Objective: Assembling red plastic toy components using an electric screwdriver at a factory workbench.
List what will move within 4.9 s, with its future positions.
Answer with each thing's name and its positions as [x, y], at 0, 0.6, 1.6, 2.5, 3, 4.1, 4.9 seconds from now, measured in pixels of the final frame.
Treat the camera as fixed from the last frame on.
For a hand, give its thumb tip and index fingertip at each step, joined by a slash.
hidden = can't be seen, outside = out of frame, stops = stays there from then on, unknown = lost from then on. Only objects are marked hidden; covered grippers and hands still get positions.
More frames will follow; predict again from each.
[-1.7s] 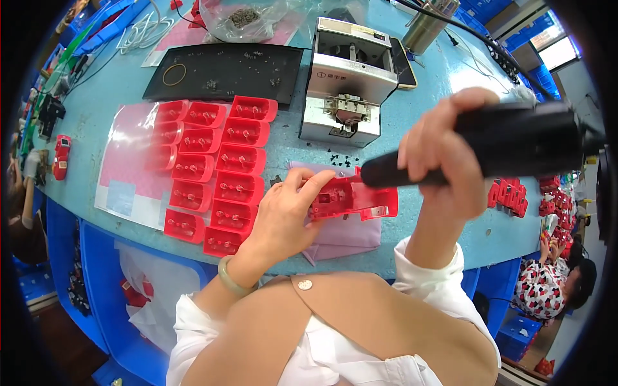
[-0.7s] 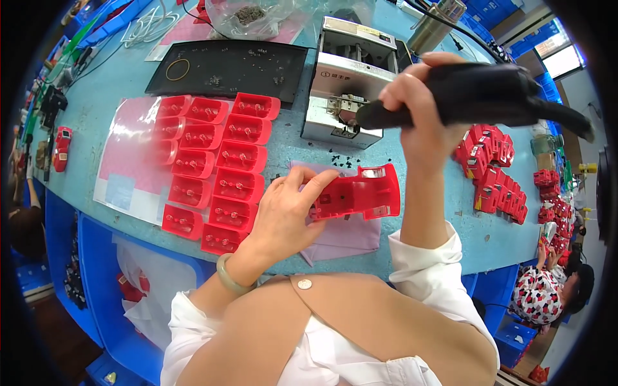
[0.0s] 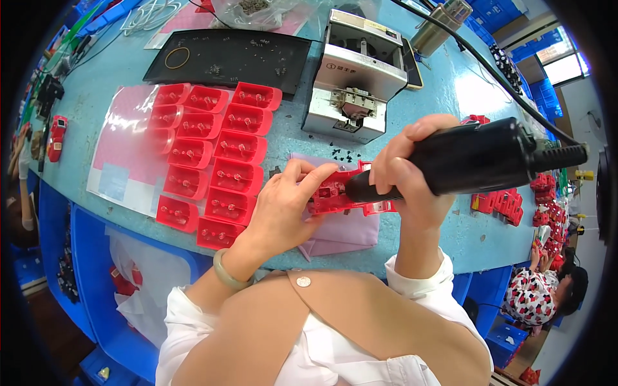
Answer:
black electric screwdriver: [454, 162] [429, 178] [463, 151] [422, 137] [389, 155] [393, 161] [482, 129]
red toy truck body: [346, 192] [326, 199] [334, 193] hidden hidden [375, 184] [78, 155]
left hand: [317, 214]/[334, 169] [324, 212]/[343, 169] [327, 212]/[322, 167] [326, 210]/[324, 169] [335, 205]/[333, 172] [338, 216]/[336, 178] [54, 163]/[68, 159]
right hand: [386, 161]/[414, 128] [349, 202]/[364, 171] [367, 159]/[397, 122] [343, 157]/[358, 133] [326, 199]/[333, 143] [349, 215]/[362, 160] [477, 150]/[482, 135]

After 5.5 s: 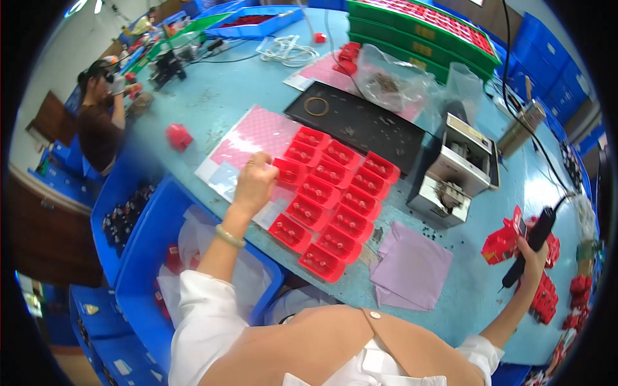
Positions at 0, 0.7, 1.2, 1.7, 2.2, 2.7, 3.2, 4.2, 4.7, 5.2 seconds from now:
black electric screwdriver: [533, 243] [521, 284] [517, 254] [540, 243] [512, 194] [500, 241] [516, 237] [502, 240] [549, 195] [529, 193]
red toy truck body: [502, 241] [484, 269] [461, 241] [456, 254] [450, 254] [442, 252] [448, 252] [442, 250] [452, 253] hidden
small red plastic shell: [288, 173] [425, 276] [455, 259] hidden hidden hidden hidden hidden hidden hidden
left hand: [272, 177]/[272, 174] [403, 283]/[415, 268] [440, 257]/[453, 223] [433, 261]/[450, 237] [426, 263]/[442, 237] [423, 261]/[441, 236] [425, 261]/[442, 235] [421, 261]/[437, 235] [428, 263]/[442, 236] unknown
right hand: [520, 239]/[526, 227] [506, 291]/[516, 256] [497, 252]/[506, 229] [540, 231]/[550, 216] [490, 184]/[498, 170] [471, 233]/[487, 223] [486, 239]/[501, 222] [471, 236]/[489, 223] [547, 173]/[559, 169] [509, 180]/[519, 171]

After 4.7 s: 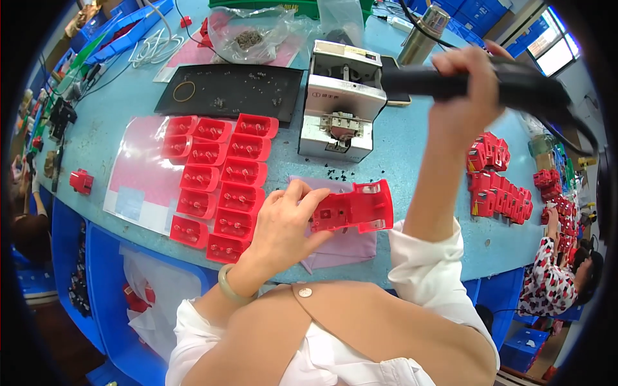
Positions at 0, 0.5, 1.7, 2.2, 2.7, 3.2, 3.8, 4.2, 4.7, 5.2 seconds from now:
black electric screwdriver: [483, 85] [442, 90] [393, 171] [457, 153] [415, 97] [377, 176] [378, 179] [364, 183] [435, 254] [508, 224]
red toy truck body: [351, 209] hidden [330, 214] [352, 211] [349, 209] [316, 218] [312, 221] [329, 227] [356, 236] [347, 242]
right hand: [466, 50]/[488, 42] [395, 80]/[411, 61] [331, 186]/[344, 167] [381, 168]/[398, 130] [353, 109]/[366, 79] [312, 196]/[324, 172] [312, 200]/[322, 178] [309, 201]/[319, 184] [372, 260]/[398, 222] [493, 246]/[513, 223]

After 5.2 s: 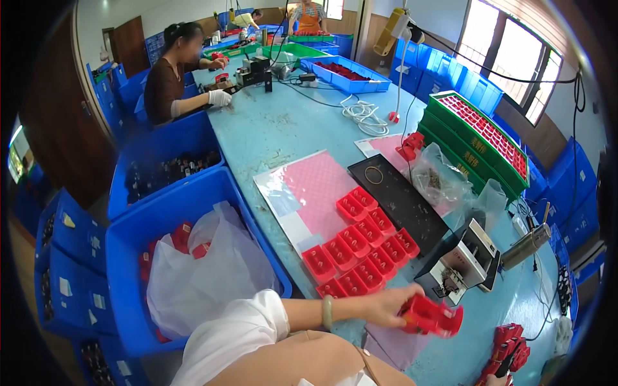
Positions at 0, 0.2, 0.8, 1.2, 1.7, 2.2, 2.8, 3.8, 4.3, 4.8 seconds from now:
black electric screwdriver: [505, 365] [502, 370] [499, 353] [495, 333] [491, 347] [487, 338] [493, 317] [496, 314] [518, 301] [509, 260]
red toy truck body: [432, 317] [378, 191] [254, 118] stops
red toy truck body: hidden hidden [482, 356] [482, 314] [492, 319] [484, 315] [457, 286] [451, 299] stops
small red plastic shell: [319, 263] [319, 263] [319, 263] [321, 261] [373, 268] [421, 315] [449, 299] hidden hidden hidden
left hand: [412, 325]/[423, 301] [362, 190]/[368, 187] [289, 149]/[291, 151] [308, 257]/[315, 252] [359, 271]/[360, 266] [417, 317]/[436, 292] [439, 291]/[453, 268] [431, 299]/[450, 281] [427, 303]/[446, 284] [426, 302]/[443, 282]
right hand: [489, 375]/[508, 367] [484, 382]/[506, 371] [489, 361]/[498, 358] [486, 329]/[496, 317] [489, 336]/[501, 325] [482, 334]/[488, 322] [481, 311]/[490, 298] [484, 310]/[492, 299] [518, 291]/[527, 282] [493, 250]/[499, 244]

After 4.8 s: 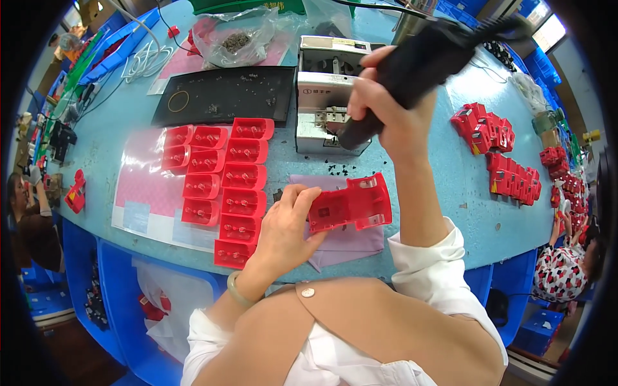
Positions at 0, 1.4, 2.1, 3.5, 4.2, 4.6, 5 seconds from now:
black electric screwdriver: [415, 79] [383, 184] [380, 90] [380, 180] [423, 150] [362, 74] [386, 158]
red toy truck body: [350, 206] [324, 210] [339, 207] hidden [341, 211] [342, 207] [329, 219]
right hand: [357, 84]/[364, 62] [332, 193]/[339, 173] [332, 101]/[343, 70] [315, 202]/[326, 181] [337, 176]/[342, 139] [321, 94]/[328, 69] [307, 188]/[315, 155]

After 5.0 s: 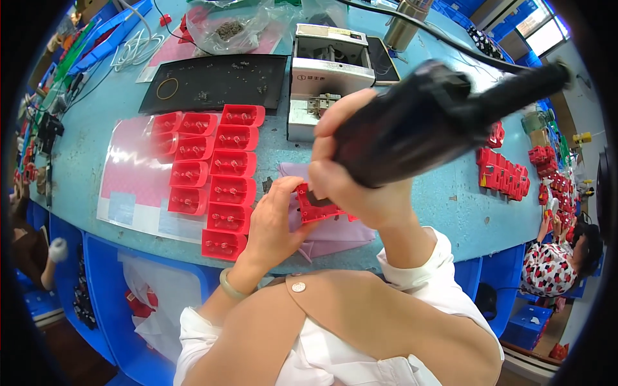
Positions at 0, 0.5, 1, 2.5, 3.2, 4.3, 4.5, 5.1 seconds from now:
black electric screwdriver: [401, 133] [336, 161] [459, 147] [456, 161] [433, 183] [465, 96] [407, 53] [410, 152]
red toy truck body: [326, 207] [375, 199] [313, 201] [60, 187] stops
red toy truck body: hidden hidden hidden [405, 132] [392, 156] [352, 192] [352, 190] [333, 195]
small red plastic shell: [223, 244] [223, 244] [223, 244] [209, 260] [342, 201] hidden hidden hidden
left hand: [315, 220]/[303, 179] [313, 215]/[306, 179] [324, 216]/[320, 175] [189, 282]/[186, 276] [345, 220]/[343, 179] [315, 217]/[318, 177] [314, 217]/[318, 176] [307, 219]/[309, 179]
right hand: [314, 165]/[326, 127] [288, 195]/[290, 167] [382, 170]/[395, 135] [430, 167]/[434, 139] [400, 200]/[399, 158] [429, 78]/[439, 52] [362, 56]/[373, 34] [355, 162]/[371, 138]

